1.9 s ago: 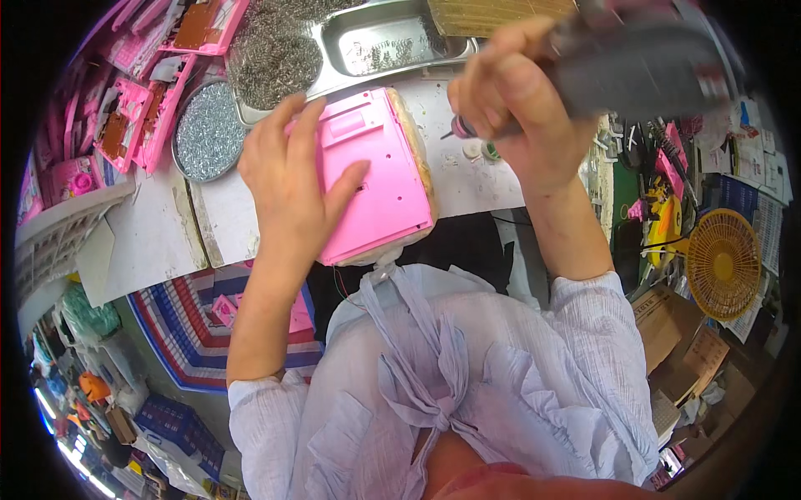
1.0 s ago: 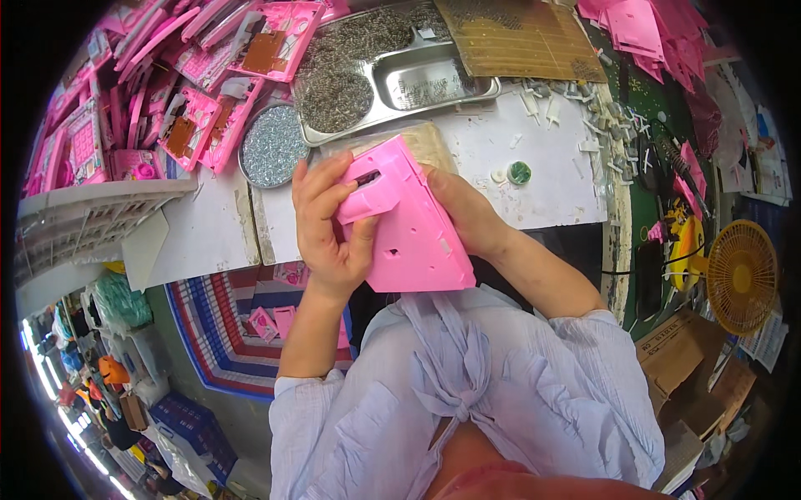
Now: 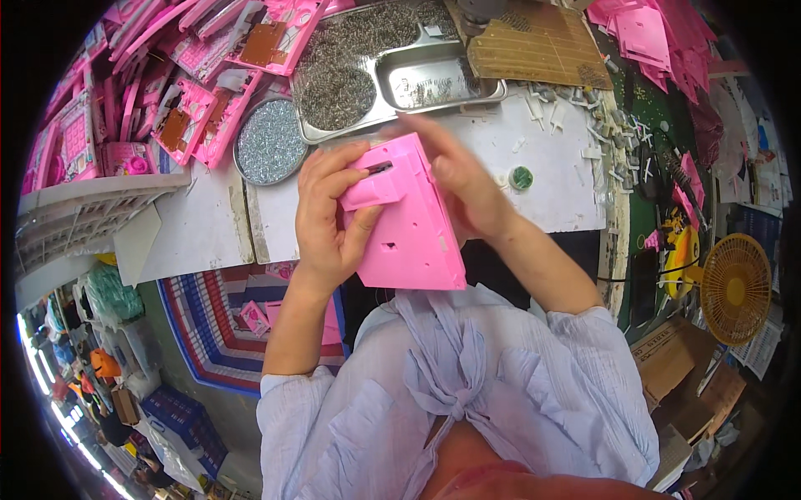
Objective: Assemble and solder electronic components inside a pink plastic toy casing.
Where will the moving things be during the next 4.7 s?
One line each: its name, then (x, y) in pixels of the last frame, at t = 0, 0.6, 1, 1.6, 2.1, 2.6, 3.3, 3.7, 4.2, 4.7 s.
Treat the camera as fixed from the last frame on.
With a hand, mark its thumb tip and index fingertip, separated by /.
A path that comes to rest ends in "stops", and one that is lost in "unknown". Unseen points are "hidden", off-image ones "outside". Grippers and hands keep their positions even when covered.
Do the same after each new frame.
closed pink toy casing: (403, 215) (410, 288) (419, 301) (413, 293) (424, 301) (416, 274) (271, 328) (274, 331) (310, 328) hidden
left hand: (383, 202)/(360, 173) (422, 270)/(349, 211) (428, 292)/(376, 221) (420, 285)/(383, 265) (437, 294)/(399, 284) (419, 252)/(376, 237) (243, 328)/(219, 315) (249, 322)/(226, 309) (289, 320)/(278, 330) (305, 56)/(291, 58)
right hand: (428, 156)/(401, 113) (405, 247)/(357, 225) (420, 278)/(376, 236) (427, 248)/(370, 224) (434, 283)/(369, 239) (444, 261)/(368, 212) (297, 308)/(264, 267) (304, 325)/(272, 283) (416, 229)/(394, 194) (396, 276)/(369, 250)

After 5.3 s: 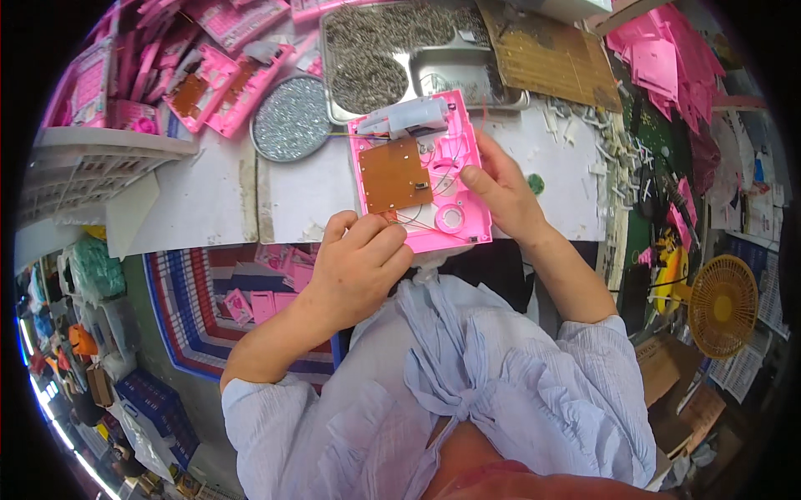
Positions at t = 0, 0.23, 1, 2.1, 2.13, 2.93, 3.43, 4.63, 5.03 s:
open pink casing with circuit board: (419, 172) (418, 189) (412, 185) (413, 187) (413, 188) (414, 190) (416, 192) (411, 189) (406, 191)
left hand: (393, 265)/(397, 254) (398, 268)/(403, 258) (414, 227)/(411, 213) (382, 274)/(376, 273) (388, 281)/(382, 280) (389, 269)/(388, 256) (389, 269)/(384, 257) (386, 267)/(384, 253) (378, 272)/(377, 256)
right hand: (456, 168)/(446, 128) (456, 195)/(467, 163) (437, 188)/(437, 178) (401, 260)/(396, 237) (400, 264)/(394, 241) outside outside (453, 232)/(449, 219) (540, 153)/(540, 136)

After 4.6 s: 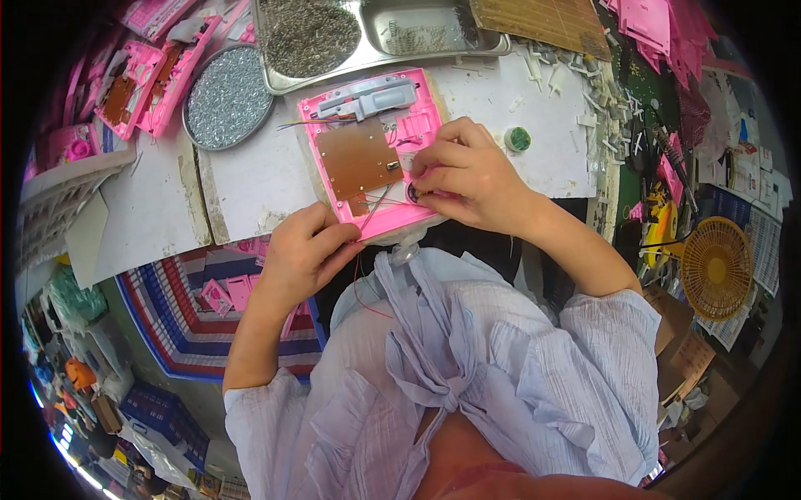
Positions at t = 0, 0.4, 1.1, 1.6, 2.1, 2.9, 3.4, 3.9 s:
white plastic latch: hidden hidden (570, 118) (499, 174) (458, 214) (493, 193) (449, 158) (423, 156)
left hand: (358, 246)/(353, 232) (350, 254)/(346, 238) (419, 17)/(410, 7) (434, 206)/(449, 196) (425, 217)/(440, 214) (417, 151)/(412, 144) (372, 148)/(371, 140) (379, 150)/(378, 143)
right hand: (429, 200)/(424, 186) (525, 103)/(524, 85) (557, 120)/(559, 101) (469, 179)/(485, 148) (469, 228)/(459, 200) (503, 208)/(500, 176) (467, 168)/(462, 148) (441, 166)/(429, 146)

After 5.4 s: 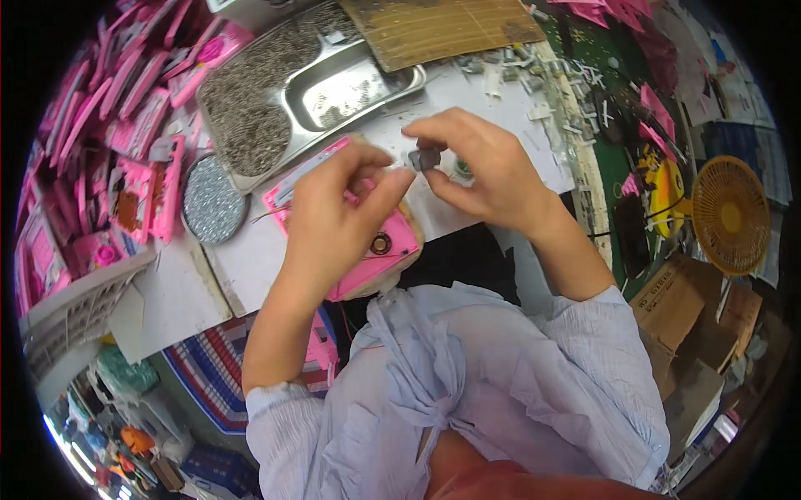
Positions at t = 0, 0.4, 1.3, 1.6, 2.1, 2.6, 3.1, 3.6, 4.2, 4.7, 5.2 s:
small metal motor: (425, 159) (444, 163) (484, 160) (495, 157) (512, 152) (476, 157) (413, 231) (403, 243) (392, 263) (408, 205) (375, 208)
left hand: (389, 178)/(380, 173) (429, 170)/(419, 169) (375, 9)/(375, 6) (370, 7)/(372, 3) outside (413, 190)/(413, 183) (405, 258)/(388, 229) (396, 262)/(375, 236) (378, 269)/(369, 259) (295, 225)/(279, 216) (306, 232)/(300, 222)
right hand: (438, 166)/(415, 126) (436, 196)/(432, 138) (480, 180)/(475, 143) unknown

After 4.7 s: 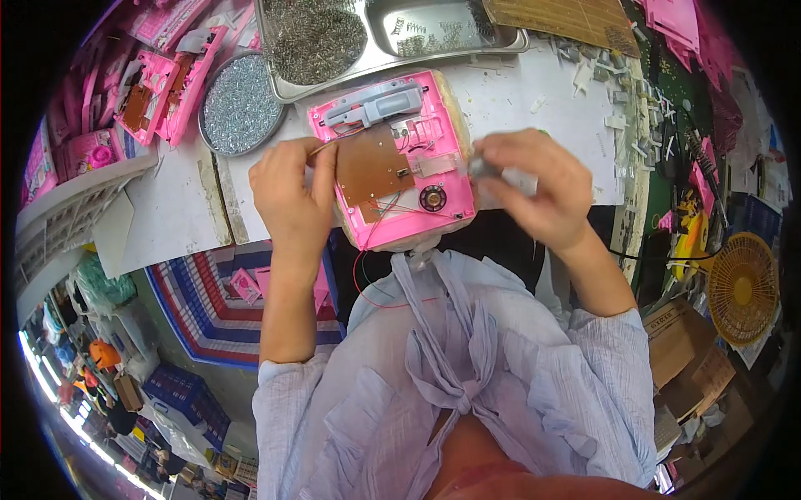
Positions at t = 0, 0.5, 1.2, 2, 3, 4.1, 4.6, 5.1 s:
small metal motor: (486, 167) (442, 159) (438, 128) hidden (431, 130) stops
left hand: (336, 151)/(320, 137) (351, 162)/(347, 148) (358, 150)/(350, 137) (358, 170)/(348, 158) (387, 130)/(389, 125) (424, 147)/(419, 141) (424, 145)/(420, 136) (423, 144)/(421, 134)
right hand: (482, 178)/(485, 152) (441, 171)/(443, 142) (442, 138)/(443, 117) (392, 144)/(385, 130) (646, 143)/(654, 124) (524, 205)/(534, 183) (508, 205)/(522, 181) (509, 209)/(526, 187)

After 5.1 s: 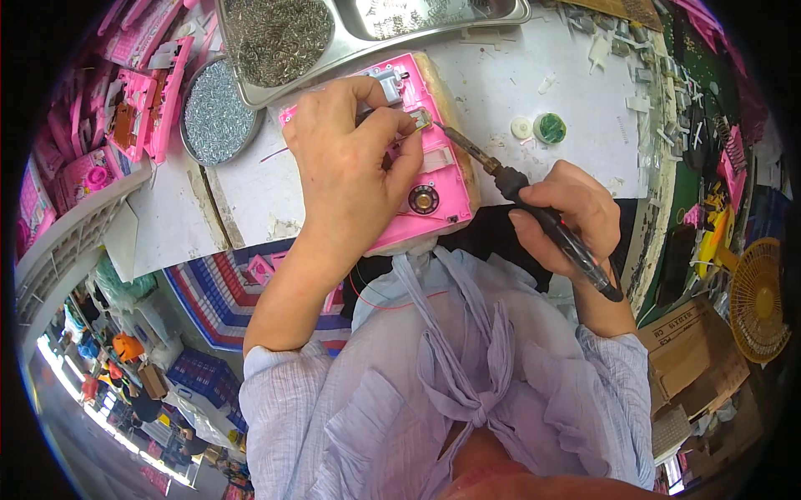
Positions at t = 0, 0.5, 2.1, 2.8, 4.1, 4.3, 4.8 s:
black soldering iron: (536, 210) (553, 204) (534, 194) (526, 195) (554, 179) (535, 168) (399, 85)
left hand: (409, 138)/(404, 128) (409, 139)/(401, 130) (405, 126)/(400, 117) (405, 127)/(399, 116) (313, 177)/(294, 151) (319, 132)/(316, 125) (349, 132)/(345, 124)
right hand: (511, 209)/(527, 188) (528, 206)/(551, 183) (505, 195)/(523, 174) (497, 196)/(513, 175) (535, 182)/(559, 160) (516, 181)/(537, 148) (359, 116)/(332, 44)

